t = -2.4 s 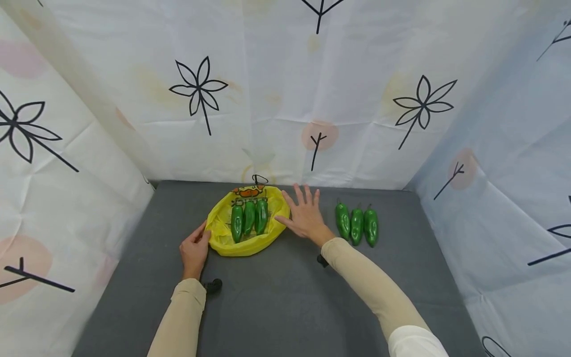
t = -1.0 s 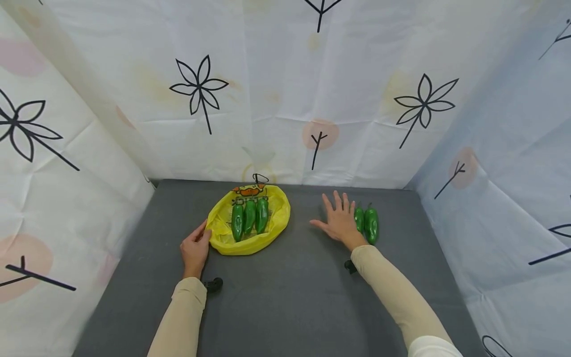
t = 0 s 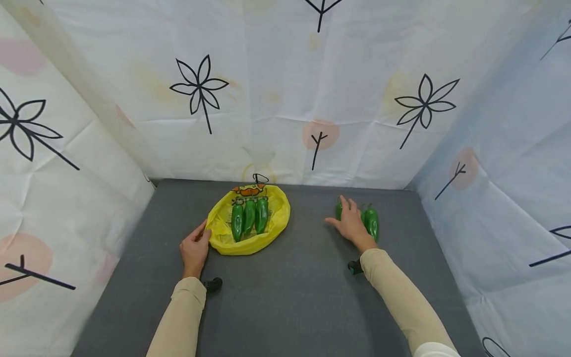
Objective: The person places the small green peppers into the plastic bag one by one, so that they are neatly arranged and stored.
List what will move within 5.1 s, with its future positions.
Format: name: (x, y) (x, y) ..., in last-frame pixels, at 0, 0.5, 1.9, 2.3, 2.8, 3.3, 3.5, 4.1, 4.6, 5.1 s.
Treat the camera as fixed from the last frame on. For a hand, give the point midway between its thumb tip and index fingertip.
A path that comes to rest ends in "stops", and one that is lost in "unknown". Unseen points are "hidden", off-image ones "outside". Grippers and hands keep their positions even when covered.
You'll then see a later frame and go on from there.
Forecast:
small green pepper: (341, 219) (336, 223) (317, 216) (309, 213) (297, 211) (285, 208) (280, 208) (267, 209) (257, 211) (249, 212)
right hand: (334, 207) (334, 209) (318, 203) (310, 201) (298, 198) (285, 194) (280, 195) (265, 195) (255, 198) (248, 199)

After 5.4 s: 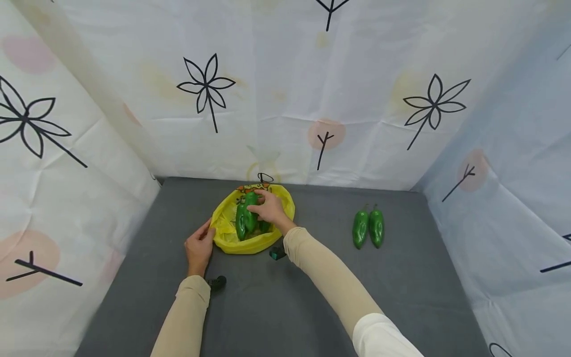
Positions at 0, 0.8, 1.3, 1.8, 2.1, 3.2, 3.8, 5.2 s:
right hand: (249, 199) (248, 201) (249, 202) (251, 196) (252, 195) (262, 205) (269, 212) (305, 215)

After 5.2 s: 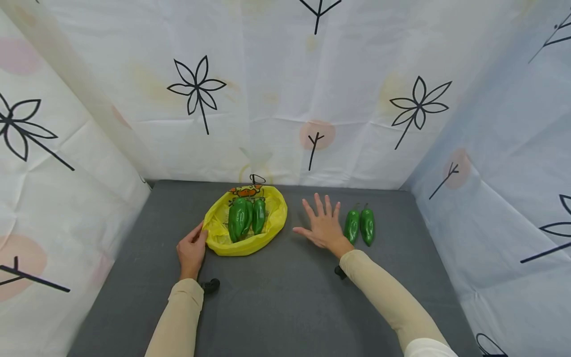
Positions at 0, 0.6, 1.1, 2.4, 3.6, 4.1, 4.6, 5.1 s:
small green pepper: (352, 227) hidden hidden (346, 229) (328, 223) (318, 220) (306, 215) (297, 213)
right hand: (298, 215) (318, 215) (335, 216) (347, 213) (330, 208) (320, 205) (308, 201) (297, 198)

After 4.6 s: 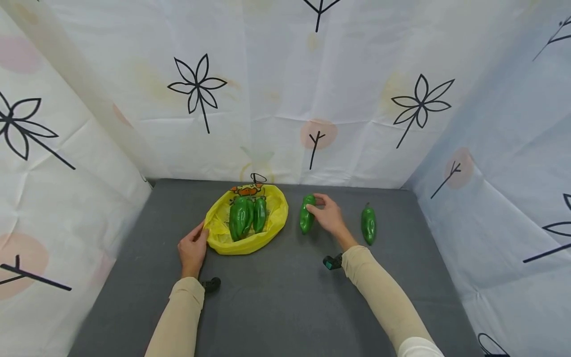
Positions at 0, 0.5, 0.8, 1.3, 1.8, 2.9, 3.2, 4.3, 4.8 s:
small green pepper: (307, 214) (298, 212) (292, 211) (280, 210) (267, 210) (257, 210) stops
right hand: (309, 200) (298, 197) (291, 197) (278, 195) (266, 194) (255, 195) (253, 197) (255, 195) (259, 196)

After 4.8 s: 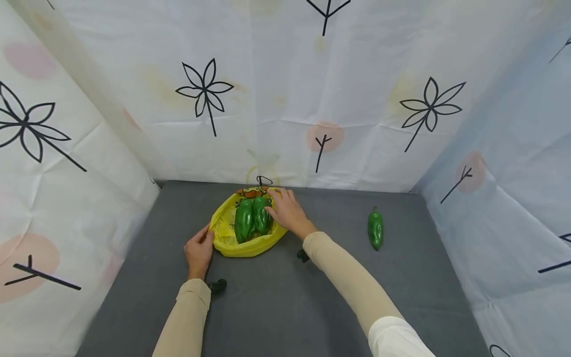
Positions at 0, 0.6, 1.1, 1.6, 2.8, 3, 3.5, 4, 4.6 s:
right hand: (264, 199) (274, 200) (284, 201) (296, 202) (332, 207) (338, 208) (351, 210) (363, 213) (378, 214)

